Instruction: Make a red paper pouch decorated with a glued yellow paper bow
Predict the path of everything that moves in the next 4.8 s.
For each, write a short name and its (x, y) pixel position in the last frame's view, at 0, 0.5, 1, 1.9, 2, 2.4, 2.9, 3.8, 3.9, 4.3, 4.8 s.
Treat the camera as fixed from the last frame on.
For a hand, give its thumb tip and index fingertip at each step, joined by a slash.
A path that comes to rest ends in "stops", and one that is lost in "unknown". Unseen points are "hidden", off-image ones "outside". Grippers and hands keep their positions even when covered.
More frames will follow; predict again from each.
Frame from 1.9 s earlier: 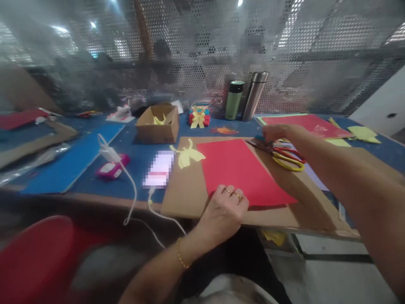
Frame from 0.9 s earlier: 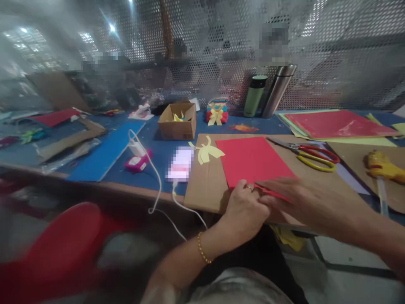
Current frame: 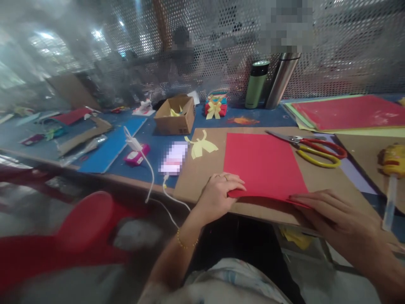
red paper sheet: (263, 167) (263, 169) (255, 165) (261, 166) (263, 166) (263, 162) stops
left hand: (242, 192)/(247, 193) (237, 193)/(242, 170) (227, 191)/(235, 194) (251, 185)/(245, 181) (252, 175)/(241, 183) (247, 161)/(235, 162) (253, 157)/(241, 159) (252, 156)/(241, 159) (252, 156)/(241, 159) (252, 155)/(241, 158) (249, 156)/(241, 158)
right hand: (300, 206)/(289, 203) (300, 207)/(289, 205) (295, 204)/(281, 199) (304, 203)/(297, 209) (309, 203)/(300, 198) (319, 205)/(320, 186) (311, 210)/(314, 192) (318, 220)/(320, 197) (319, 219)/(320, 196) (317, 217)/(322, 194) (315, 219)/(329, 195)

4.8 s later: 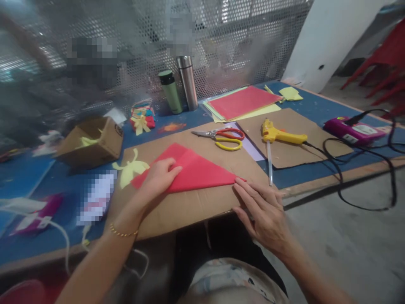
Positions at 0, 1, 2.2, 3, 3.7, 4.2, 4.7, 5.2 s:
red paper sheet: (190, 170) (190, 172) (191, 172) (190, 171) (192, 169) (177, 157) (159, 139) (171, 135)
left hand: (179, 168)/(171, 173) (179, 168)/(172, 171) (182, 166)/(188, 163) (183, 168)/(187, 168) (185, 167)/(190, 164) (134, 161)/(133, 147) (139, 141)/(130, 132) (132, 134)/(134, 136)
right hand: (236, 204)/(233, 183) (235, 205)/(233, 184) (235, 204)/(232, 184) (193, 156)/(189, 157) (189, 160)/(196, 157) (192, 142)/(203, 140) unknown

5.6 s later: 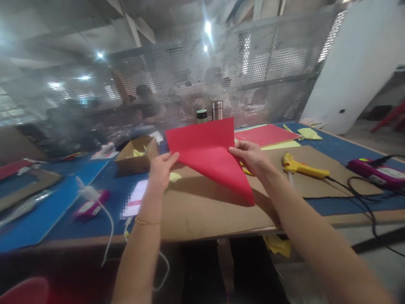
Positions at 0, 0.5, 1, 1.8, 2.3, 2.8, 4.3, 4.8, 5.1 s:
red paper sheet: (209, 155) (204, 145) (207, 185) (220, 207) (222, 192) (220, 190) stops
left hand: (183, 152)/(180, 154) (177, 155)/(174, 155) (176, 183)/(180, 183) (183, 222)/(190, 211) (185, 206)/(187, 209) (188, 197)/(184, 206) (189, 194)/(185, 200) stops
right hand: (226, 150)/(234, 152) (229, 143)/(235, 143) (244, 177)/(243, 180) (252, 218)/(245, 218) (243, 211)/(245, 216) (241, 200)/(251, 212) (239, 200)/(246, 205) stops

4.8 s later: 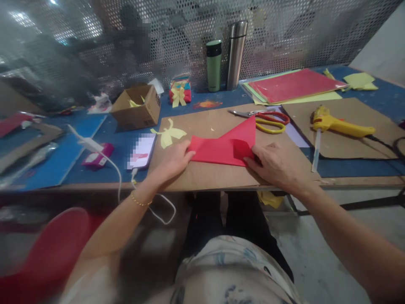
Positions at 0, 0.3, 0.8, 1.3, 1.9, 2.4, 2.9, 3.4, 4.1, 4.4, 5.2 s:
left hand: (192, 152)/(188, 156) (192, 152)/(187, 155) (192, 153)/(189, 153) (192, 151)/(195, 155) (211, 155)/(201, 151) (218, 155)/(204, 150) (218, 155)/(204, 150) (219, 156)/(204, 148) (219, 156)/(205, 149) (219, 156)/(204, 147) (216, 161)/(201, 152)
right hand: (246, 157)/(254, 163) (245, 158)/(254, 163) (245, 158)/(254, 163) (245, 158)/(254, 163) (245, 157)/(253, 161) (247, 156)/(258, 159) (250, 155)/(254, 139) (228, 173)/(226, 170) (255, 173)/(256, 177) (247, 167)/(247, 171) (226, 172)/(227, 174)

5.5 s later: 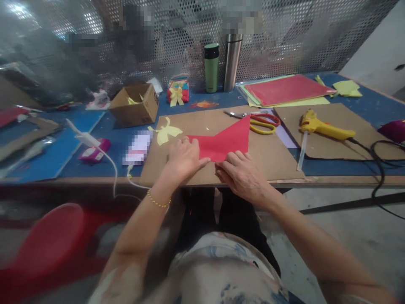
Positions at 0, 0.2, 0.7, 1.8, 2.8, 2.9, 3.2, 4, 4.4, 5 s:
left hand: (207, 158)/(194, 147) (203, 158)/(191, 148) (189, 156)/(182, 147) (200, 161)/(199, 159) (227, 193)/(215, 162) (226, 192)/(217, 160) (222, 188)/(220, 159) (197, 178)/(188, 160) (209, 160)/(201, 151) (214, 185)/(210, 160)
right hand: (218, 169)/(220, 172) (218, 170)/(220, 172) (218, 169)/(220, 172) (217, 169)/(219, 172) (238, 170)/(237, 180) (243, 171)/(242, 178) (248, 168)/(243, 173) (219, 172)/(222, 174) (217, 171)/(221, 173) (213, 183)/(216, 167)

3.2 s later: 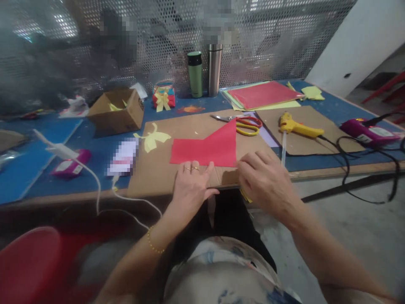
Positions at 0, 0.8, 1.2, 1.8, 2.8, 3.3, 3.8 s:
left hand: (216, 191)/(211, 163) (190, 184)/(180, 166) (201, 165)/(191, 156) (207, 189)/(202, 164) (198, 187)/(199, 165) (180, 191)/(173, 168) (210, 191)/(206, 166)
right hand: (239, 169)/(235, 174) (211, 175)/(215, 177) (209, 175)/(214, 176) (206, 187)/(208, 170) (203, 189)/(206, 169) (206, 187)/(208, 169) (209, 186)/(207, 170)

